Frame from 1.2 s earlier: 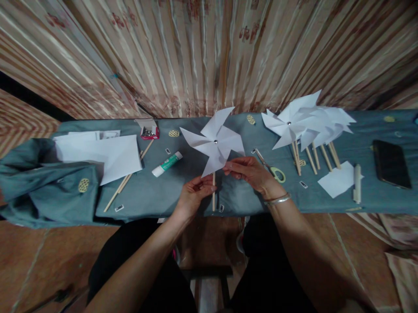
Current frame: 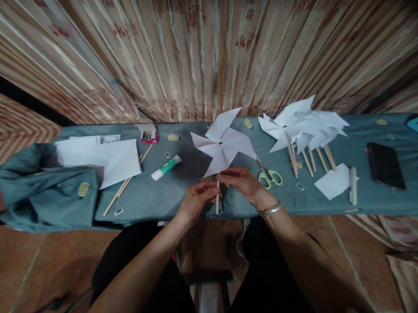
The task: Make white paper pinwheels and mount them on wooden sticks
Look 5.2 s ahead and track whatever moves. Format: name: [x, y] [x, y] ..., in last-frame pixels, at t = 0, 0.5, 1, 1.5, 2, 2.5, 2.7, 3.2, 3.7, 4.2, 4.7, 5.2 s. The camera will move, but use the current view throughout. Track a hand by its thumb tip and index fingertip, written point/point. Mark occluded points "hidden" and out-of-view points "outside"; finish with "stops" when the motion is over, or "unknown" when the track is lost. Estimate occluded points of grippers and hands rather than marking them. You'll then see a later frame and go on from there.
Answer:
white paper pinwheel on wooden stick: [221, 147] [221, 149] [226, 150] [225, 149] [222, 148] [221, 147] [220, 148] [228, 152] [224, 150] [220, 148] stops
right hand: [216, 179]/[217, 177] [252, 155]/[252, 155] [251, 147]/[251, 148] [245, 153]/[245, 159] [239, 157]/[241, 164] [231, 164]/[229, 172] [245, 170]/[239, 180] [262, 145]/[261, 145] [251, 152]/[252, 155] [245, 159]/[246, 162] [237, 166]/[238, 168] [231, 170]/[231, 175]

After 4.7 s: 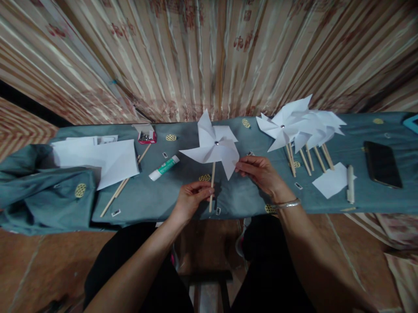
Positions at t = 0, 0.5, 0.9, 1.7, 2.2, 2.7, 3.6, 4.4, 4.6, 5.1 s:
right hand: [235, 166]/[236, 168] [228, 170]/[229, 175] [222, 174]/[224, 178] [259, 147]/[260, 149] [244, 153]/[246, 155] [237, 159]/[238, 162] [225, 169]/[226, 172] [265, 148]/[264, 155] [269, 146]/[266, 152] [249, 151]/[252, 152]

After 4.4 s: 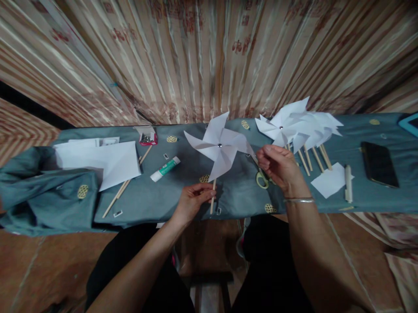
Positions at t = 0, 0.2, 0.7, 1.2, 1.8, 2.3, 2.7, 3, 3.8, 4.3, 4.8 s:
right hand: [264, 149]/[263, 155] [268, 146]/[266, 152] [249, 152]/[252, 153] [242, 158]/[244, 162] [230, 168]/[232, 172] [222, 173]/[223, 176] [217, 175]/[219, 177] [220, 173]/[221, 180] [251, 150]/[252, 153] [244, 158]/[246, 163] [235, 167]/[236, 171]

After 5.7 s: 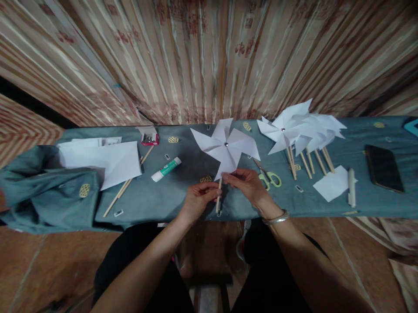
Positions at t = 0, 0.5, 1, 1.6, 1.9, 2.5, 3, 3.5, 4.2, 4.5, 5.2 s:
white paper pinwheel on wooden stick: [226, 149] [242, 140] [289, 120] [276, 132] stops
left hand: [225, 192]/[222, 188] [240, 190]/[236, 182] [239, 194]/[234, 184] [235, 195]/[231, 186] [234, 196]/[231, 187] [219, 201]/[218, 194] [159, 188]/[164, 185] [129, 182]/[112, 170] [128, 182]/[117, 171] [127, 181]/[117, 172] [113, 175]/[116, 173]
right hand: [220, 177]/[223, 178] [234, 169]/[235, 173] [285, 148]/[286, 154] [278, 152]/[282, 154] [278, 153]/[286, 155] [275, 153]/[280, 154] [204, 176]/[203, 172] [193, 186]/[194, 172] stops

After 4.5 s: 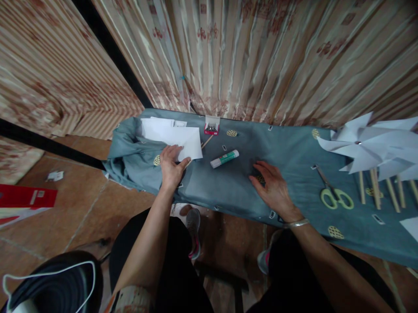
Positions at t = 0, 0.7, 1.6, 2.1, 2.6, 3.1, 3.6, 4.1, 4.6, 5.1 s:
square white paper sheet: [186, 143] [189, 141] [282, 189] [269, 187] [269, 186] [268, 185] [266, 185] [268, 184] [273, 184] [271, 187]
left hand: [188, 158]/[183, 148] [184, 149]/[186, 149] [273, 201]/[276, 181] [272, 226]/[279, 205] [269, 225]/[275, 203] [268, 223]/[275, 202] unknown
right hand: [251, 176]/[252, 166] [253, 176]/[252, 165] [298, 195]/[291, 196] [289, 187]/[288, 177] [287, 184]/[285, 176] [285, 182]/[284, 176] [284, 181]/[284, 176] [285, 181]/[284, 175] [286, 196]/[300, 177] [318, 199]/[323, 181]

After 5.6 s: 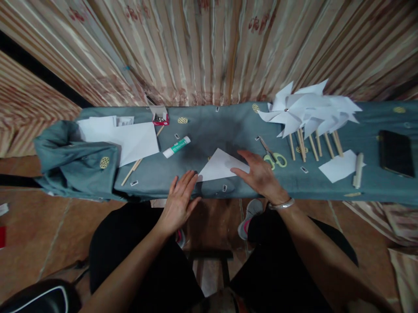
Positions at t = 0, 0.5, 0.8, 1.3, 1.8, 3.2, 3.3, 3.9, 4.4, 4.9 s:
square white paper sheet: [221, 166] [221, 166] [221, 167] [220, 167] [226, 155] [227, 172] [226, 168] [223, 163] stops
left hand: [198, 196]/[199, 175] [198, 197]/[203, 180] [184, 197]/[188, 184] [202, 182]/[202, 167] [218, 173]/[217, 152] [212, 187]/[222, 183] [212, 185]/[220, 181] [210, 168]/[211, 159] [224, 179]/[233, 167] [230, 184]/[229, 165]
right hand: [232, 168]/[236, 153] [230, 174]/[235, 155] [259, 168]/[258, 153] [239, 170]/[239, 166] [244, 172]/[240, 174] [246, 187]/[235, 183] [246, 183]/[237, 180] [239, 161]/[239, 166] [237, 158]/[239, 164] [237, 157]/[238, 162]

